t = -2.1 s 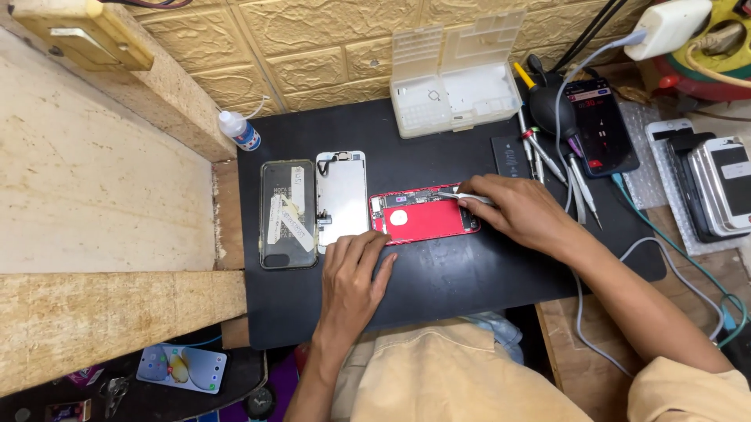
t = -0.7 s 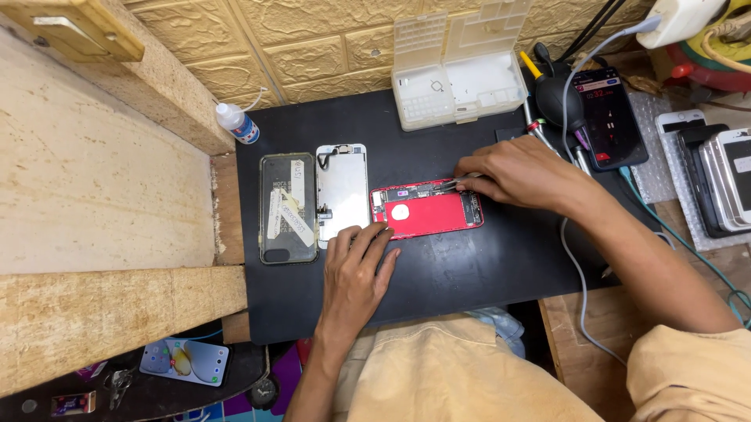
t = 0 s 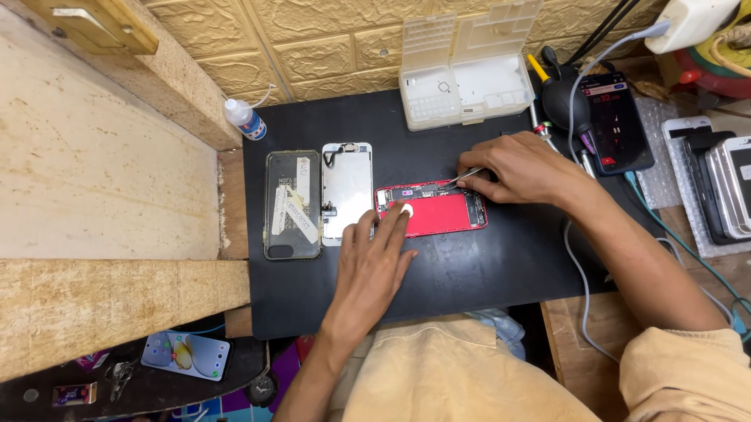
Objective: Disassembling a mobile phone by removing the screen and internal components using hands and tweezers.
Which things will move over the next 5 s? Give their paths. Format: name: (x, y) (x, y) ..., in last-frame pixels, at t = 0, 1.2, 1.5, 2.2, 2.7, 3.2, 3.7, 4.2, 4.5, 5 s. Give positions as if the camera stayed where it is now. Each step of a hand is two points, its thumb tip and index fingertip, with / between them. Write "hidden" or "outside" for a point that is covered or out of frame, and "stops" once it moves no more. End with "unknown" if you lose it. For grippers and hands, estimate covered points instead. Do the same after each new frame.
metal tweezers: (472, 172) (473, 177) (473, 177) (474, 172) (474, 167) (463, 198) (468, 203) (470, 194) (466, 208) (497, 167)
left hand: (413, 247)/(408, 217) (428, 243)/(418, 205) (427, 243)/(417, 205) (426, 241)/(418, 205) (426, 242)/(418, 204) (412, 255)/(403, 218) (401, 262)/(393, 236) (400, 261)/(392, 236) (397, 259)/(390, 234) (396, 257)/(387, 230)
right hand: (458, 181)/(471, 182) (461, 185)/(470, 181) (461, 186)/(471, 182) (456, 184)/(472, 185) (462, 178)/(469, 177) (453, 206)/(449, 197) (456, 212)/(451, 204) (478, 201)/(452, 187) (447, 232)/(463, 218) (503, 178)/(497, 166)

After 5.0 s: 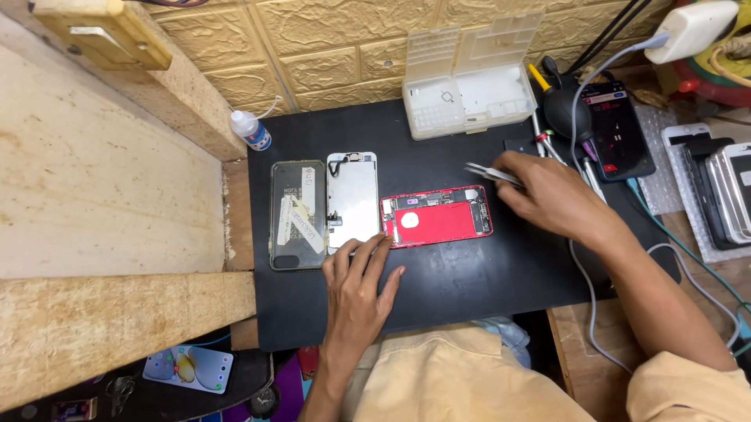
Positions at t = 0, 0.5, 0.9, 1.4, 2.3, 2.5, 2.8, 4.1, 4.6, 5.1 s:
metal tweezers: (499, 176) (539, 204) (475, 216) (442, 215) (431, 214) (432, 217) (439, 228) (445, 223) (649, 181) (623, 198)
right hand: (505, 186)/(498, 174) (530, 217)/(537, 207) (447, 211)/(464, 215) (441, 216)/(444, 206) (434, 213)/(444, 205) (436, 214)/(445, 204) (445, 220)/(445, 211) (445, 207)/(444, 207) (607, 195)/(617, 178) (592, 209)/(605, 189)

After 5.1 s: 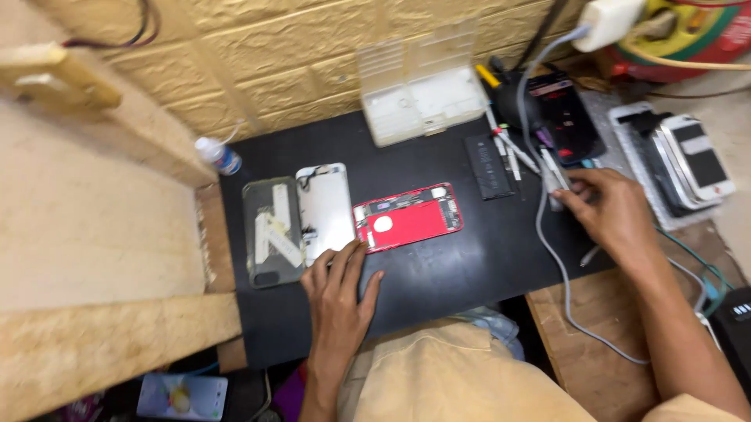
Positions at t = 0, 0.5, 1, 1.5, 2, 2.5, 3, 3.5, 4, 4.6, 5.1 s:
metal tweezers: (559, 178) (543, 205) stops
right hand: (555, 194)/(564, 174) (478, 210)/(472, 198) (369, 219)/(371, 214) (365, 216)/(367, 213) (366, 211)/(366, 212) (368, 211)/(365, 210) (371, 212)/(375, 213) stops

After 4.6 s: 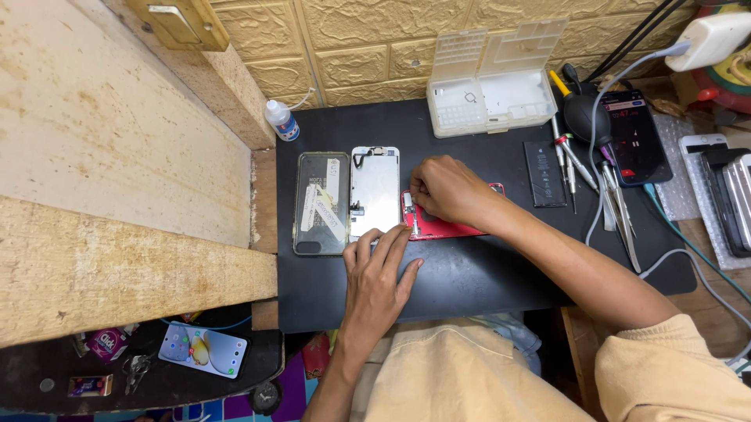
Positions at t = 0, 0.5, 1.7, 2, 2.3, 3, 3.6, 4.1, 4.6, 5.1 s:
left hand: (422, 259)/(412, 230) (421, 259)/(411, 230) (420, 216)/(420, 200) (417, 212)/(417, 203) (418, 209)/(417, 201) (414, 207)/(418, 201) (415, 207)/(423, 198) (415, 206)/(422, 198) stops
right hand: (422, 198)/(424, 202) (420, 198)/(425, 199) (479, 234)/(463, 186) stops

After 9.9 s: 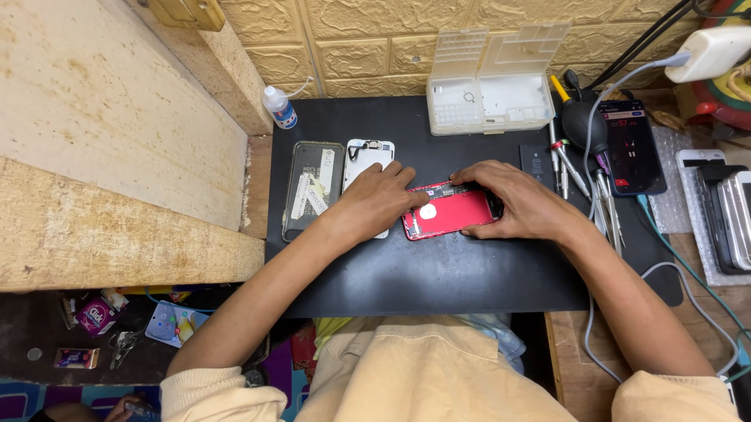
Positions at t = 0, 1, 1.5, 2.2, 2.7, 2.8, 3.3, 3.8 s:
left hand: (402, 207)/(420, 203) (401, 206)/(426, 196) (407, 207)/(427, 188) (419, 235)/(417, 186) (420, 239)/(414, 200) (424, 246)/(419, 195) (433, 281)/(423, 252) (433, 276)/(426, 253)
right hand: (463, 233)/(453, 184) (464, 235)/(452, 186) (464, 233)/(454, 185) (464, 234)/(464, 187) (611, 181)/(611, 171) (589, 186)/(588, 178) (574, 169)/(590, 179) (557, 173)/(581, 185)

